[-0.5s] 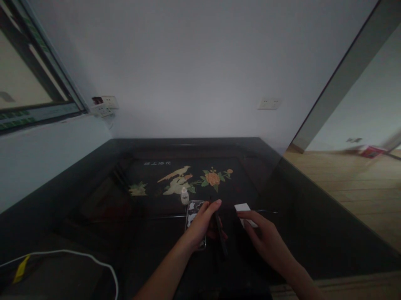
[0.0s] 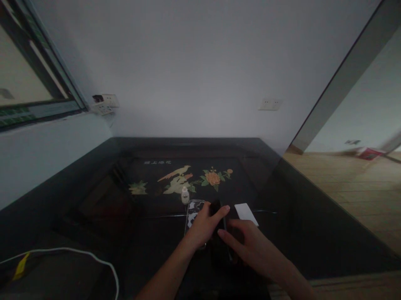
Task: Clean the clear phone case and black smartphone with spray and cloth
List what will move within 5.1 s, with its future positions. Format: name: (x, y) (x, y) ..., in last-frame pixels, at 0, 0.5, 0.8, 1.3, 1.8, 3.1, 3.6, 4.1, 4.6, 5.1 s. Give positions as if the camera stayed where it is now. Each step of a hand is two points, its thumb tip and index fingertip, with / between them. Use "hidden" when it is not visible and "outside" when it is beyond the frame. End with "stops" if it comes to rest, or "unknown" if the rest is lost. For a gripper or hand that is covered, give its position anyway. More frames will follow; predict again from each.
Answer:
black smartphone: (224, 231) (225, 219) (225, 220) (224, 222) (224, 222) (218, 218) (215, 215) (216, 217) (219, 221) (219, 216)
clear patterned phone case: (195, 223) (195, 223) (195, 223) (195, 223) (199, 224) (217, 220) (214, 217) (215, 218) (219, 221) (219, 216)
left hand: (227, 207)/(221, 209) (221, 202)/(217, 208) (211, 206)/(206, 214) (190, 212)/(184, 222) (190, 216)/(188, 221) (212, 205)/(210, 209) (207, 202)/(207, 206) (209, 203)/(210, 206) (213, 205)/(213, 210) (220, 244)/(214, 226)
right hand: (220, 231)/(224, 239) (223, 213)/(224, 221) (223, 210)/(225, 219) (221, 215)/(225, 226) (222, 214)/(224, 224) (217, 213)/(217, 213) (217, 205)/(225, 211) (221, 194)/(218, 199) (221, 195)/(217, 203) (225, 192)/(220, 198)

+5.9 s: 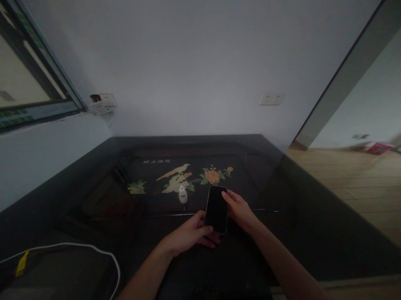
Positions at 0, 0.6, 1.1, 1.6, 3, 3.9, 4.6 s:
black smartphone: (216, 210) (213, 210) (216, 214) (216, 219) (217, 224) stops
clear patterned phone case: (216, 211) (212, 211) (216, 215) (216, 220) (217, 225) stops
left hand: (217, 229)/(214, 221) (225, 238)/(218, 214) (224, 250)/(205, 194) (218, 253)/(210, 198) (223, 261)/(210, 204) (206, 230)/(211, 208) (202, 223)/(208, 207)
right hand: (221, 193)/(218, 193) (217, 195)/(215, 195) (219, 197)/(218, 191) (217, 198)/(214, 195) (217, 200)/(214, 200) (217, 200)/(213, 200) (221, 199)/(217, 198)

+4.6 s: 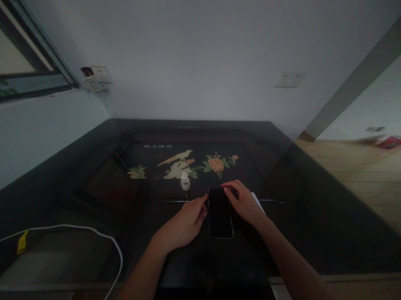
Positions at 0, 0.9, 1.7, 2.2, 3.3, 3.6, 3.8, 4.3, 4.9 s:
folded white cloth: (257, 203) hidden (257, 209) (244, 205) (261, 218) stops
left hand: (206, 213)/(212, 196) (207, 209)/(212, 194) (209, 202)/(213, 198) (193, 188)/(195, 188) (230, 201)/(211, 190) (229, 201)/(212, 188) (229, 201)/(214, 189) (230, 202)/(209, 185) (229, 202)/(211, 187)
right hand: (226, 189)/(222, 187) (225, 188)/(226, 190) (257, 203)/(261, 201) (244, 203)/(248, 206) (233, 184)/(235, 190) stops

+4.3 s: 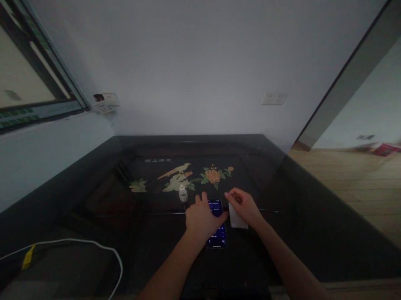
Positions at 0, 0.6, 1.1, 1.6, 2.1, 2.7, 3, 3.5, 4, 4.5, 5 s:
black smartphone: (216, 223) (216, 223) (216, 223) (217, 224) (219, 215) (219, 209) (220, 212) (220, 213) (223, 210) (223, 209) (222, 206)
clear patterned phone case: (216, 224) (216, 224) (216, 224) (217, 225) (219, 215) (219, 210) (220, 213) (221, 215) (221, 212) (219, 210) (217, 202)
left hand: (225, 211)/(206, 196) (224, 212)/(207, 198) (223, 211)/(209, 199) (224, 210)/(209, 201) (224, 205)/(212, 189) (206, 190)/(209, 184) (205, 189)/(210, 188) (204, 189)/(211, 191) (210, 188)/(212, 195) (216, 193)/(212, 199) (222, 203)/(215, 201)
right hand: (225, 194)/(228, 200) (226, 195)/(229, 201) (226, 195)/(228, 200) (225, 195)/(228, 201) (222, 199)/(221, 208) (221, 206)/(216, 206) (223, 206)/(216, 208) (223, 208)/(217, 210) (225, 204)/(224, 191) (219, 203)/(221, 189) (224, 206)/(220, 192)

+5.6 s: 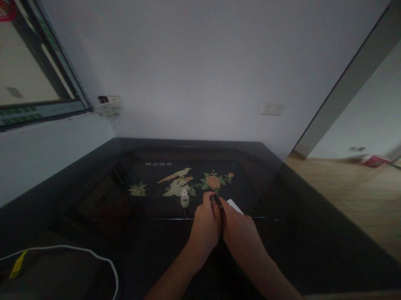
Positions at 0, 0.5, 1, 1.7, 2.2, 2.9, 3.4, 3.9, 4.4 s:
black smartphone: (221, 217) (232, 215) (228, 216) (226, 221) (226, 221) (228, 210) (229, 216) (227, 231) (226, 237)
clear patterned phone case: (217, 210) (219, 228) (203, 235) (206, 232) stops
left hand: (215, 203)/(216, 196) (206, 200)/(211, 198) (200, 209)/(210, 206) (211, 213)/(207, 207) (219, 201)/(221, 202) (237, 222)/(230, 218) (243, 237)/(224, 203) (231, 265)/(225, 204) (231, 271)/(232, 213)
right hand: (224, 214)/(217, 201) (234, 199)/(230, 194) (230, 196)/(226, 197) (228, 200)/(226, 203) (228, 201)/(224, 202) (237, 192)/(226, 194) (229, 202)/(227, 200) (224, 209)/(223, 207) (223, 209)/(220, 208)

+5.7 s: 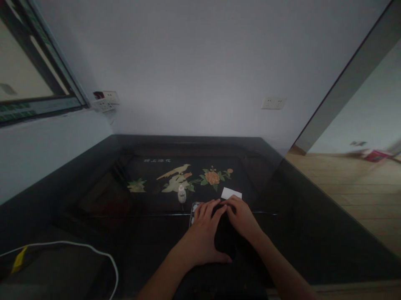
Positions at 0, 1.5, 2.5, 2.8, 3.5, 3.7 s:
folded white cloth: (231, 195) (236, 200) (238, 220) stops
left hand: (229, 267)/(229, 209) (186, 188)/(185, 193) (186, 198)/(183, 195) (186, 199)/(182, 196) stops
right hand: (228, 206)/(221, 206) (236, 206)/(233, 203) (222, 204)/(222, 205) (184, 197)/(189, 189) (184, 196)/(181, 190) (182, 196)/(184, 188)

